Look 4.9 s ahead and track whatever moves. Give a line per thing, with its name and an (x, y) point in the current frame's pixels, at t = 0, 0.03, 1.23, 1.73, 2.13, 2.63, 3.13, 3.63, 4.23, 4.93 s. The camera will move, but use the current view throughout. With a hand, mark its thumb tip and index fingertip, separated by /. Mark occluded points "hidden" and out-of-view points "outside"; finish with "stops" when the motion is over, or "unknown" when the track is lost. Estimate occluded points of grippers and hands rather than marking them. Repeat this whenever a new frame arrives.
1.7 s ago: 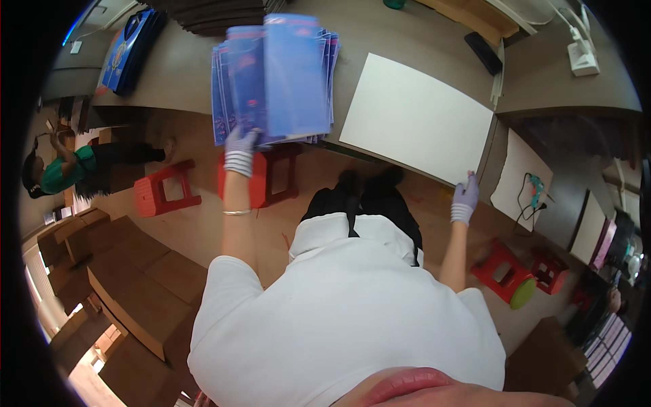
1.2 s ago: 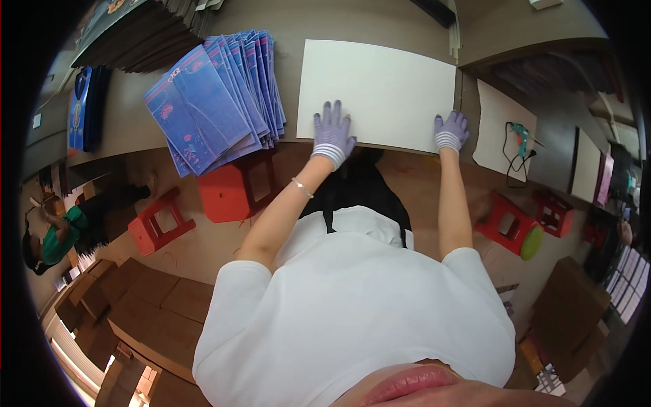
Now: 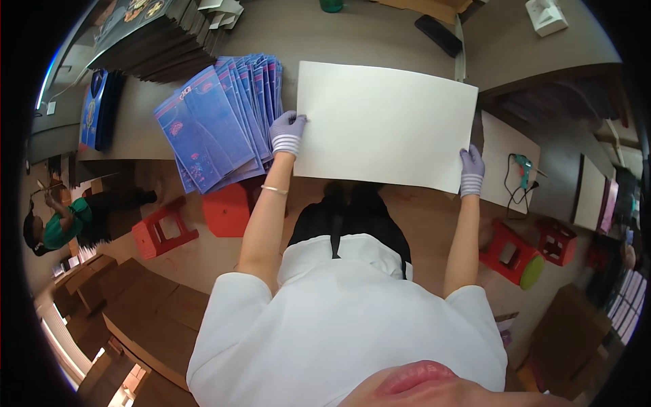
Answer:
blue jeans-print paper sheet with white back: (384, 124) (384, 124) (378, 120) (374, 122) stops
left hand: (305, 114)/(301, 114) (305, 114)/(300, 115) (366, 135)/(367, 115) (361, 139)/(362, 115) stops
right hand: (463, 149)/(462, 142) (459, 147)/(459, 141) (393, 145)/(405, 113) (391, 133)/(405, 117) (378, 130)/(396, 106) (379, 129)/(395, 109) unknown

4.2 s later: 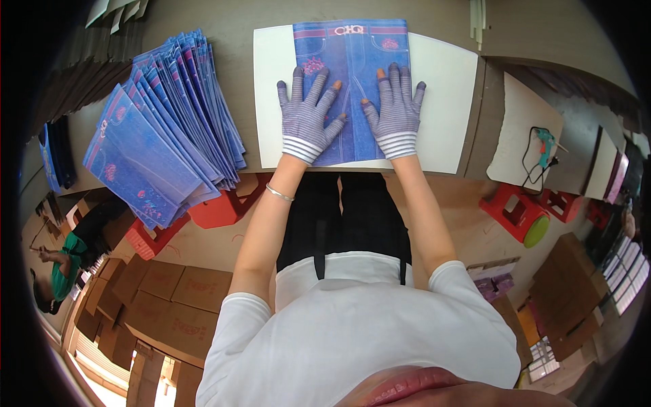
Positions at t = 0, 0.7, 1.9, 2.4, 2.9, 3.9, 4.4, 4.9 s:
blue jeans-print paper sheet with white back: (350, 92) (353, 92) hidden (352, 88) (353, 91) (362, 82) (359, 95) (346, 117)
left hand: (342, 116)/(338, 82) (341, 55)/(340, 22) (310, 160)/(318, 152) (301, 51)/(316, 52) (309, 183)/(316, 187) (293, 53)/(309, 49) (293, 156)/(298, 148) (322, 140)/(318, 130)
right hand: (362, 100)/(382, 70) (359, 52)/(357, 25) unknown

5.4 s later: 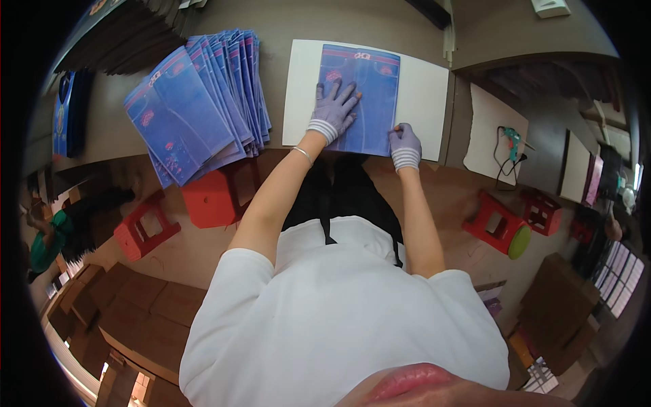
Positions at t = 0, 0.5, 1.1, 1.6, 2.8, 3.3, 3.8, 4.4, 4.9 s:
blue jeans-print paper sheet with white back: (358, 99) (355, 95) (356, 97) (350, 100) (180, 117) stops
blue jeans-print paper sheet with white back: (369, 98) (369, 98) (369, 98) (369, 98) (369, 98) (392, 89) (370, 101) stops
left hand: (353, 114)/(357, 94) (353, 118)/(357, 97) (352, 119)/(357, 98) (311, 126)/(312, 120) (336, 151)/(331, 123) (287, 87)/(282, 79) (315, 114)/(309, 95) (358, 118)/(361, 98) (357, 119)/(359, 99)
right hand: (392, 132)/(397, 131) (381, 113)/(374, 114) (390, 120)/(382, 127) (390, 149)/(393, 140) (431, 121)/(445, 112) (485, 125)/(492, 116) (428, 115)/(431, 101) (377, 109)/(390, 83) (373, 110)/(379, 87)

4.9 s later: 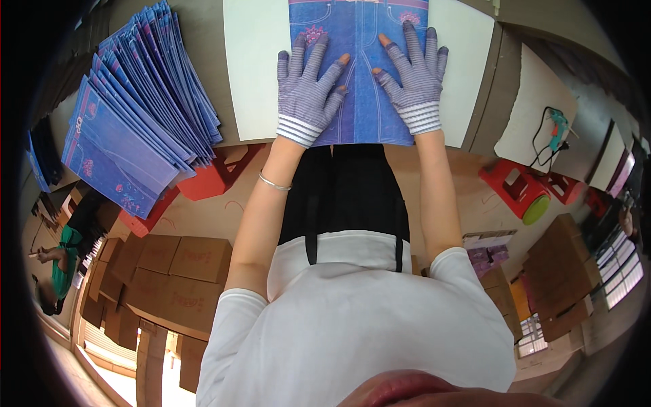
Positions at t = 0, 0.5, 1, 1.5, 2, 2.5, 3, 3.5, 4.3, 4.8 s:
blue jeans-print paper sheet with white back: (359, 63) (358, 63) (356, 70) (359, 62) (119, 139) (114, 147) stops
blue jeans-print paper sheet with white back: (359, 64) (359, 64) (359, 64) (359, 64) (359, 64) (359, 64) (364, 53) (354, 59) (370, 61) (366, 48)
left hand: (346, 86)/(347, 56) (345, 89)/(348, 55) (348, 50)/(352, 11) (284, 101)/(276, 90) (132, 174)/(127, 171) (316, 116)/(303, 86) (260, 76)/(229, 52) (274, 84)/(256, 54) (312, 74)/(312, 43) (350, 65)/(357, 32)
right hand: (371, 70)/(380, 36) (371, 69)/(382, 33) (380, 30)/outside (419, 133)/(430, 108) (440, 109)/(457, 90) (463, 91)/(482, 86) (480, 92)/(486, 89) (474, 109)/(488, 94) (430, 80)/(455, 51) (380, 61)/(406, 27)

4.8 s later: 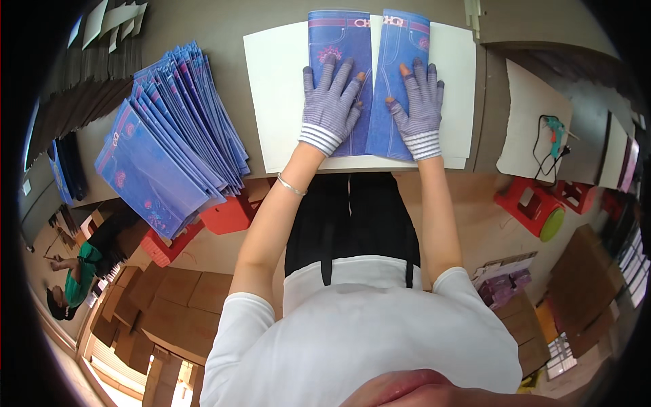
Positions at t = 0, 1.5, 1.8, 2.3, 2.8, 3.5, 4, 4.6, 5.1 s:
blue jeans-print paper sheet with white back: (370, 85) (366, 84) (365, 87) (369, 81) (355, 83) (151, 175) (151, 164) stops
blue jeans-print paper sheet with white back: (362, 93) (362, 93) (362, 93) (362, 93) (362, 93) (362, 93) (362, 93) (409, 82) (369, 95)
left hand: (359, 103)/(362, 72) (360, 107)/(360, 73) (363, 44)/(361, 9) (337, 189)/(339, 162) (317, 128)/(323, 116) (214, 172)/(194, 159) (301, 140)/(297, 121) (264, 98)/(247, 87) (264, 108)/(260, 99)
right hand: (384, 97)/(402, 63) (375, 98)/(385, 65) (386, 44)/(385, 15) (378, 193)/(376, 170) (416, 136)/(413, 119) (453, 92)/(474, 92) (447, 117)/(466, 111) (523, 210)/(531, 180) (473, 132)/(476, 115)

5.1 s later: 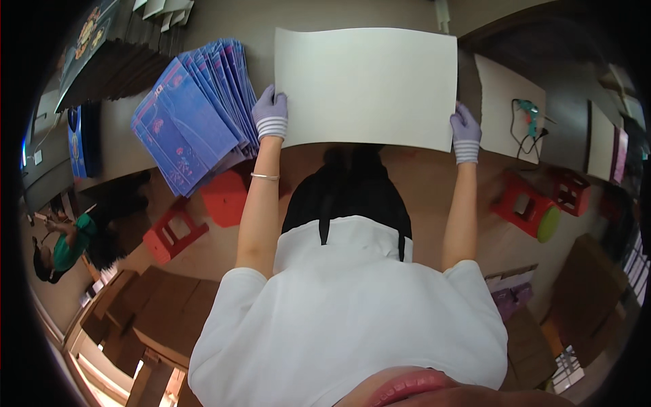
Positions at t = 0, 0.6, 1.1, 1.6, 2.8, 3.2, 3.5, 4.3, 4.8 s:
blue jeans-print paper sheet with white back: (366, 88) (366, 82) (355, 83) (353, 84) (353, 84) (352, 84) (353, 85) (354, 83) (255, 107)
left hand: (284, 93)/(281, 88) (354, 98)/(349, 73) (344, 98)/(338, 74) (345, 99)/(340, 75) (346, 103)/(342, 78) (345, 104)/(342, 78) (347, 102)/(343, 74) (324, 159)/(328, 150) (249, 162)/(246, 157)
right hand: (453, 116)/(455, 103) (402, 80)/(417, 59) (369, 87)/(377, 56) (364, 88)/(366, 60) (369, 89)/(370, 63) (371, 90)/(370, 64) (370, 88)/(369, 63) (403, 177)/(398, 161) (403, 144)/(398, 127)

